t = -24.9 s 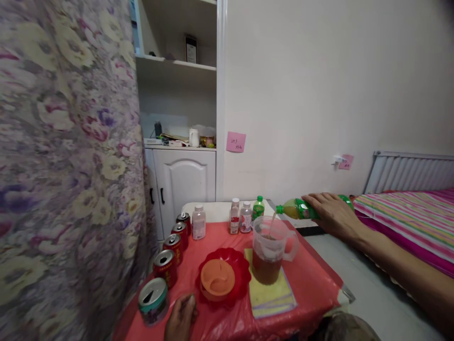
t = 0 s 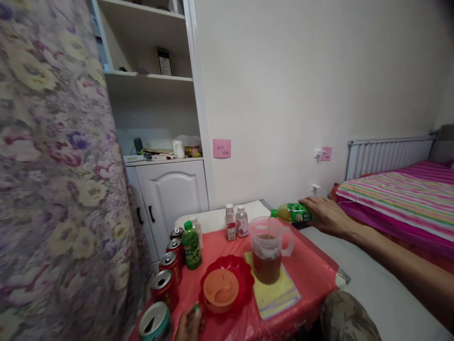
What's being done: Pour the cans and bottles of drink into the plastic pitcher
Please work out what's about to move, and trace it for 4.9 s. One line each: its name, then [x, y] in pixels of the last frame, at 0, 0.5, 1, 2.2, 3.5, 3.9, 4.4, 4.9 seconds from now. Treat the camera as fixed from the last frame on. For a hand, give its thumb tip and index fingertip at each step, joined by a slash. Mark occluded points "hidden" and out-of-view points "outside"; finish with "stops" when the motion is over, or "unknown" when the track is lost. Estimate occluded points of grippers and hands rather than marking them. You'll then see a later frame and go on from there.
green plastic tea bottle: [296, 212] [295, 212] [295, 210] [297, 208] [296, 205] stops
right hand: [309, 218]/[299, 204] [309, 216]/[298, 203] [309, 215]/[298, 203] [312, 211]/[299, 200] [312, 207]/[297, 196] [310, 206]/[296, 195] [309, 205]/[294, 195] [307, 203]/[290, 196]

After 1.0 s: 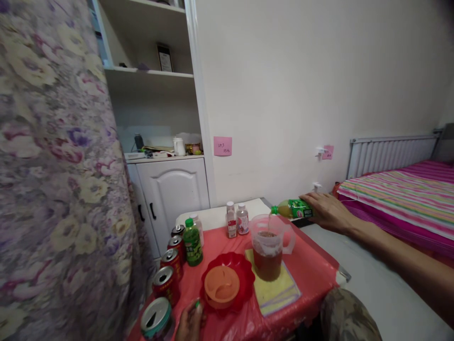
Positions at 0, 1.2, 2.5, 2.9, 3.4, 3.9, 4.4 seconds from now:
green plastic tea bottle: [297, 208] [298, 206] [297, 203] [296, 202] [297, 202] [296, 201] [291, 200]
right hand: [310, 214]/[299, 201] [314, 209]/[301, 198] [313, 205]/[299, 194] [312, 204]/[297, 193] [311, 203]/[295, 193] [309, 201]/[291, 194] [303, 199]/[284, 195]

